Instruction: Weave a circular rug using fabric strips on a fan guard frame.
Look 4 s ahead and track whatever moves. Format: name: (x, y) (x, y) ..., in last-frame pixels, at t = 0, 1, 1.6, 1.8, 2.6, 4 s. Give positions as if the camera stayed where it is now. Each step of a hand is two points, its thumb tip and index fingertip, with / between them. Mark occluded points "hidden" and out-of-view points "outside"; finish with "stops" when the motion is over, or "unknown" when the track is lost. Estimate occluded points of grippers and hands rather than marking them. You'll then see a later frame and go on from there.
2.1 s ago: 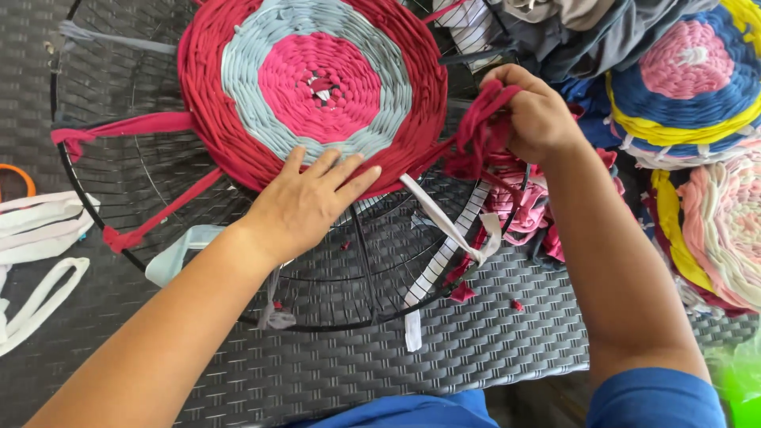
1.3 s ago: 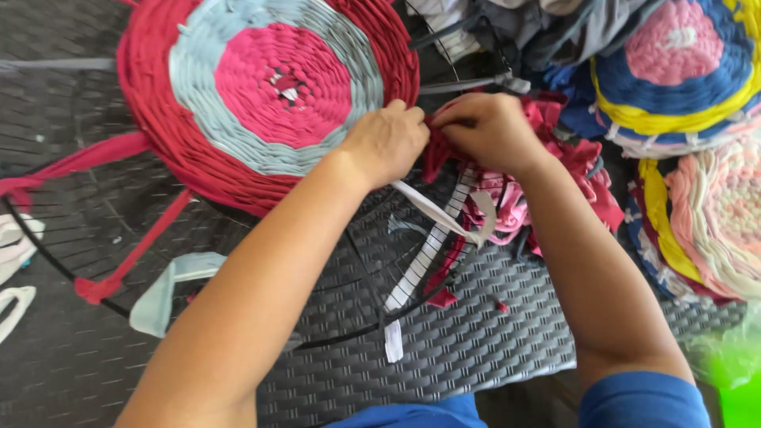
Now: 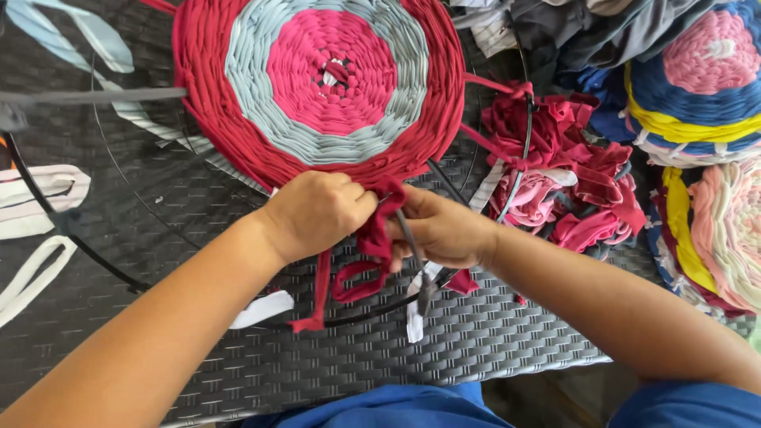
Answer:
dark red weaving strip: (375, 238) (439, 174) (436, 172) (435, 169) (465, 175) (406, 231)
left hand: (361, 199)/(359, 208) (213, 131)/(200, 143) (175, 128)/(156, 104) (191, 138)/(172, 119) (386, 205)/(401, 156) (379, 248)/(378, 242)
right hand: (387, 230)/(379, 208) (439, 189)/(445, 176) (429, 189)/(438, 182) (428, 185)/(442, 182) (453, 151)/(447, 143) (416, 229)/(405, 225)

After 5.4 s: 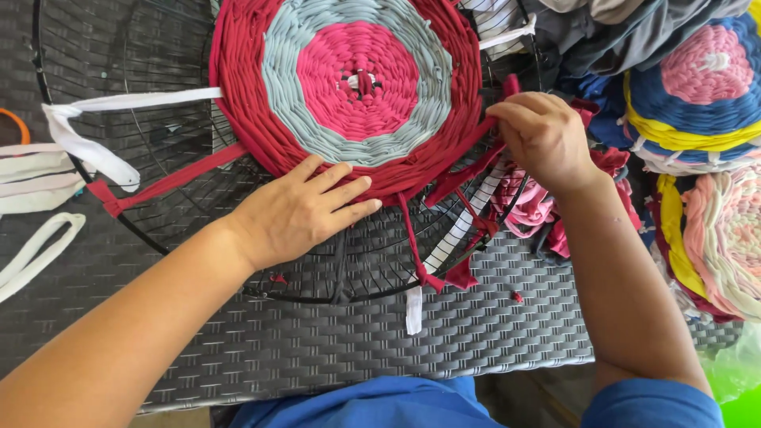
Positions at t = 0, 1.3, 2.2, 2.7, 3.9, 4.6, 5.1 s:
fan guard frame with round woven rug: (359, 83) (371, 83) (371, 84) (371, 83) (373, 93) (361, 95) (369, 102)
dark red weaving strip: (476, 149) (429, 200) (431, 204) (431, 219) (487, 124) (431, 207) (440, 208)
left hand: (350, 212)/(375, 201) (397, 205)/(398, 218) (383, 207)/(393, 213) (382, 209)/(399, 208) (274, 155)/(309, 127) (415, 214)/(411, 221) (421, 215)/(421, 221)
right hand: (498, 114)/(491, 111) (455, 190)/(459, 195) (465, 194)/(455, 188) (478, 217)/(470, 218) (530, 113)/(518, 111) (441, 217)/(428, 198) (459, 215)/(449, 201)

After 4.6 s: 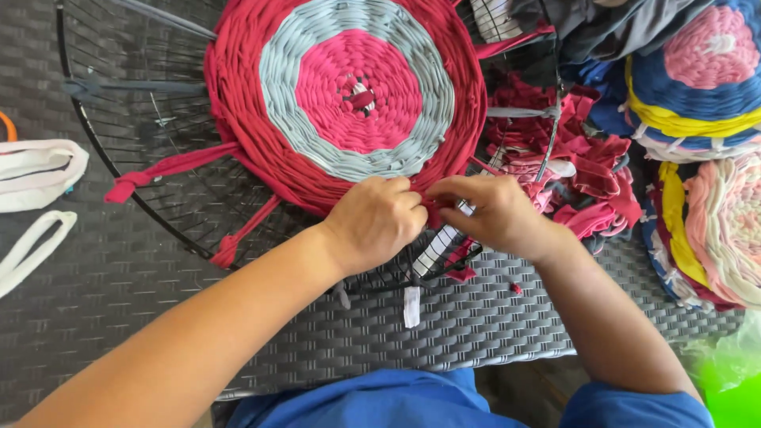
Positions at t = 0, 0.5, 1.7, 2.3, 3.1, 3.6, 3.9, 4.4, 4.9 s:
fan guard frame with round woven rug: (359, 95) (366, 101) (347, 85) (343, 78) stops
dark red weaving strip: (432, 207) (441, 208) (456, 150) (451, 166) (453, 152) (457, 154) (456, 148) (456, 148) (456, 155)
left hand: (416, 215)/(411, 221) (422, 215)/(421, 221) (366, 192)/(361, 201) (455, 139)/(446, 132) (441, 149)/(449, 134) (451, 156)/(461, 151) (453, 135)/(453, 142) (458, 141)/(455, 141) (467, 153)/(464, 158)
right hand: (441, 217)/(428, 198) (460, 214)/(450, 200) (473, 148)/(465, 136) (459, 155)/(456, 146) (461, 146)/(462, 139) (464, 148)/(469, 142) (464, 147)/(467, 141) (466, 147)/(460, 130) (462, 152)/(461, 151)

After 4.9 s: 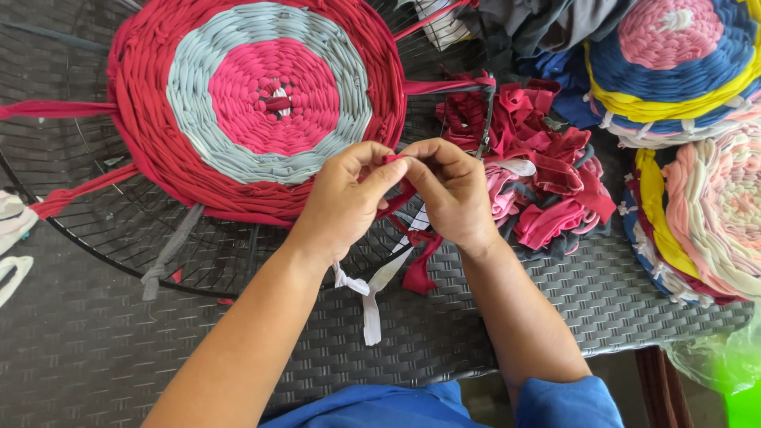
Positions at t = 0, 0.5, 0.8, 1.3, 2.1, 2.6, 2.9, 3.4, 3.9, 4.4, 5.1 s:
dark red weaving strip: (396, 169) (396, 157) (390, 155) (391, 170) (393, 166) (438, 177) (434, 177) (431, 175) (437, 177) (410, 162) (395, 160)
pile of red and pink fabric strips: (531, 160) (531, 160) (531, 160) (531, 160) (531, 160) (531, 160) (550, 149) (556, 147) (561, 149) (563, 152) (548, 149)
short red fabric scrap: (417, 275) (417, 275) (417, 275) (417, 275) (417, 275) (428, 270) (457, 231) (492, 205) (483, 195) stops
left hand: (404, 167)/(404, 171) (406, 160)/(399, 159) (394, 153)/(391, 154) (393, 149)/(393, 154) (387, 149)/(400, 172) (443, 180)/(441, 191) (438, 188)/(439, 187) (436, 187)/(438, 186) (438, 189)/(440, 188) (411, 177)/(407, 170) (397, 177)/(397, 173)
right hand: (403, 165)/(402, 163) (387, 174)/(389, 187) (389, 172)/(396, 179) (381, 182)/(389, 187) (384, 191)/(396, 205) (451, 243)/(444, 233) (490, 190)/(485, 181) (529, 164)/(524, 154) (518, 143)/(532, 131) (545, 117)/(541, 132) (585, 98)/(577, 83)

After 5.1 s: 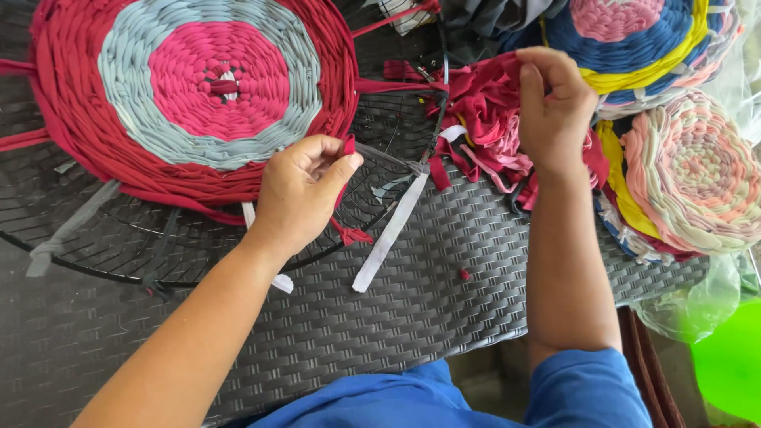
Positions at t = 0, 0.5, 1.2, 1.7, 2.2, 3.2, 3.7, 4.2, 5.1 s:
dark red weaving strip: (348, 147) (295, 181) (245, 188) (265, 168) (287, 156) (260, 135) (255, 133) (258, 134) (240, 129)
long red fabric strip: (505, 69) (333, 126) (314, 155) (329, 153) (312, 177) (305, 179) (300, 184) (293, 189) (292, 186)
pile of red and pink fabric strips: (499, 125) (533, 133) stops
left hand: (352, 164)/(352, 161) (301, 141)/(289, 117) (203, 130)/(185, 119) (299, 176)/(287, 168) (291, 153)/(288, 130) (277, 141)/(263, 124) (272, 145)/(261, 130) (276, 147)/(266, 133) (266, 139)/(247, 124)
right hand: (530, 71)/(521, 58) (366, 98)/(358, 91) (428, 75)/(421, 66) (357, 101)/(361, 100) (308, 135)/(294, 111) (302, 149)/(297, 137) (297, 150)/(294, 136) (301, 152)/(301, 138) (303, 160)/(293, 139)

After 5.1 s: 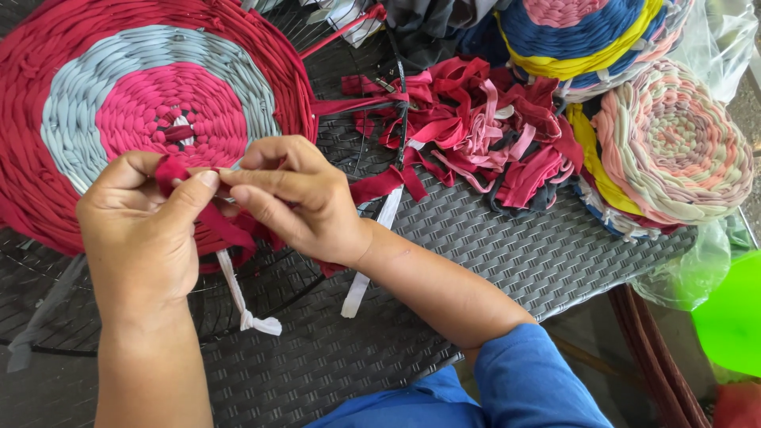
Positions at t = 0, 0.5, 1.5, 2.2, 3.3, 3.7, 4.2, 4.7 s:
dark red weaving strip: (170, 175) (178, 178) (193, 170) stops
long red fabric strip: (238, 226) (247, 223) (243, 224) (276, 205) (288, 203) stops
pile of red and pink fabric strips: (485, 131) (485, 131) (485, 131) (472, 118) (462, 141) (458, 127) (471, 123) (457, 118)
left hand: (202, 180)/(177, 169) (212, 175)/(187, 176) (225, 182)/(202, 166) (228, 176)/(203, 158) stops
right hand: (242, 199)/(227, 179) (244, 187)/(239, 186) (243, 198)/(247, 204) (441, 125)/(488, 68) (447, 194)/(469, 121) (485, 169)/(478, 142) (520, 130)/(523, 122) (501, 125)/(492, 117)

